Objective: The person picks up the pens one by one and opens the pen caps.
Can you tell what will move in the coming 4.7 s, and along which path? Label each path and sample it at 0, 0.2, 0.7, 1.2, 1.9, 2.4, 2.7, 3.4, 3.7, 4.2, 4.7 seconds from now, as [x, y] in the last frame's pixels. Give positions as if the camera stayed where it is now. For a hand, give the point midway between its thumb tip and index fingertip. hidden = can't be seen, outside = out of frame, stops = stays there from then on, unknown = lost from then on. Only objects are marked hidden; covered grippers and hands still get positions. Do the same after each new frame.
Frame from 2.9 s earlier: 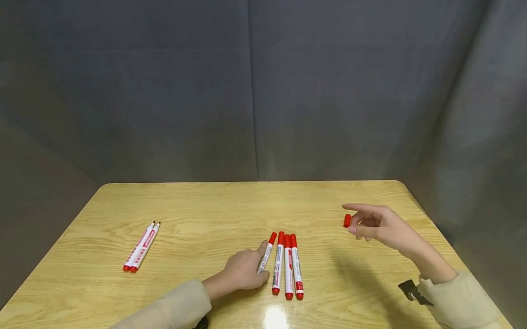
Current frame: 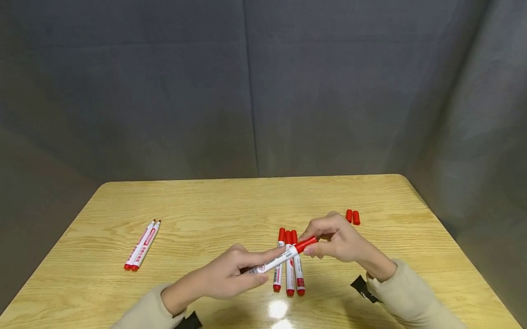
white marker with red end: [276, 261] [276, 261] [277, 258] [281, 260] [278, 265] [245, 253] [234, 245] [187, 233] [167, 228] [142, 221] [130, 226]
red marker cap: [306, 244] [306, 244] [310, 242] [315, 245] [315, 253] [378, 222] [373, 224] [377, 217] [376, 213] [380, 213] [380, 215]
left hand: [278, 258] [277, 257] [277, 253] [280, 254] [277, 262] [243, 250] [234, 246] [196, 233] [177, 227] [152, 220] [142, 224]
right hand: [301, 246] [301, 246] [304, 244] [309, 246] [310, 256] [369, 221] [361, 223] [368, 213] [368, 204] [372, 204] [372, 205]

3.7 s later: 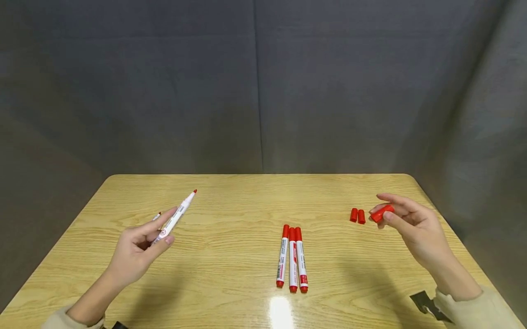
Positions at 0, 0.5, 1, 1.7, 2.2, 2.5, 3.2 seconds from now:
white marker with red end: [172, 222] [147, 214] [136, 219] [134, 227] [140, 232] [142, 234] [147, 232]
left hand: [182, 221] [158, 214] [147, 217] [147, 222] [152, 228] [156, 230] [155, 222]

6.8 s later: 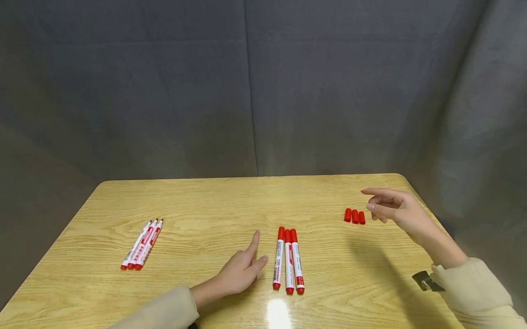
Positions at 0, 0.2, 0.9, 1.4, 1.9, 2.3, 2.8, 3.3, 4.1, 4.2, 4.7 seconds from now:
white marker with red end: [278, 261] [278, 261] [276, 258] [275, 250] [280, 250] [284, 252] [285, 247] [284, 260] [240, 242] [234, 241] [204, 240]
red marker cap: [281, 233] [281, 233] [280, 234] [277, 223] [285, 220] [293, 220] [297, 215] [325, 191] [320, 198] [321, 198] [329, 198]
left hand: [265, 238] [270, 241] [276, 251] [276, 243] [281, 244] [283, 247] [285, 242] [282, 256] [243, 240] [237, 240] [212, 235]
right hand: [359, 198] [354, 200] [343, 207] [332, 210] [300, 213] [286, 216] [289, 210] [318, 182] [315, 196] [316, 197] [323, 198]

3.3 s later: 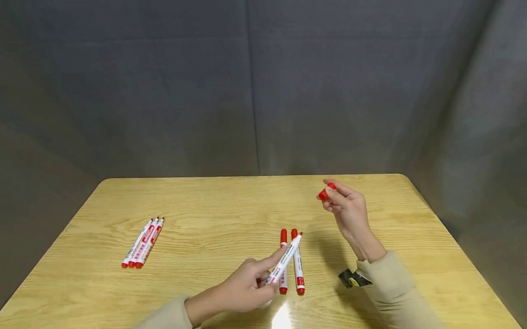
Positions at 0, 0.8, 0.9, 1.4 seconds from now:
white marker with red end: [284, 260] [240, 242] [235, 241] [204, 240]
left hand: [282, 257] [243, 240] [238, 240] [212, 235]
right hand: [319, 182] [316, 197] [317, 197] [325, 198]

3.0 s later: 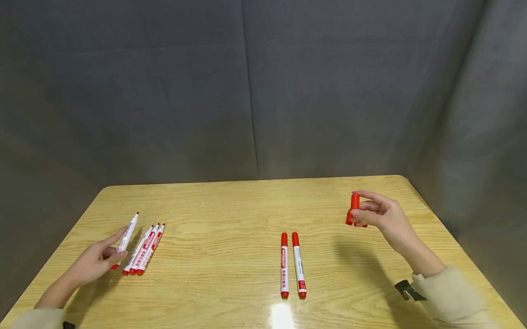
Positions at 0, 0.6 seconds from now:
red marker cap: [355, 202] [372, 199]
right hand: [349, 200] [365, 198]

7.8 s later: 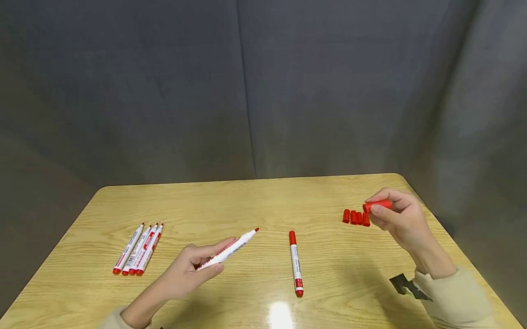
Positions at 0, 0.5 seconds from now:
white marker with red end: [228, 251] [200, 248]
red marker cap: [334, 220] [365, 215]
left hand: [237, 248] [209, 245]

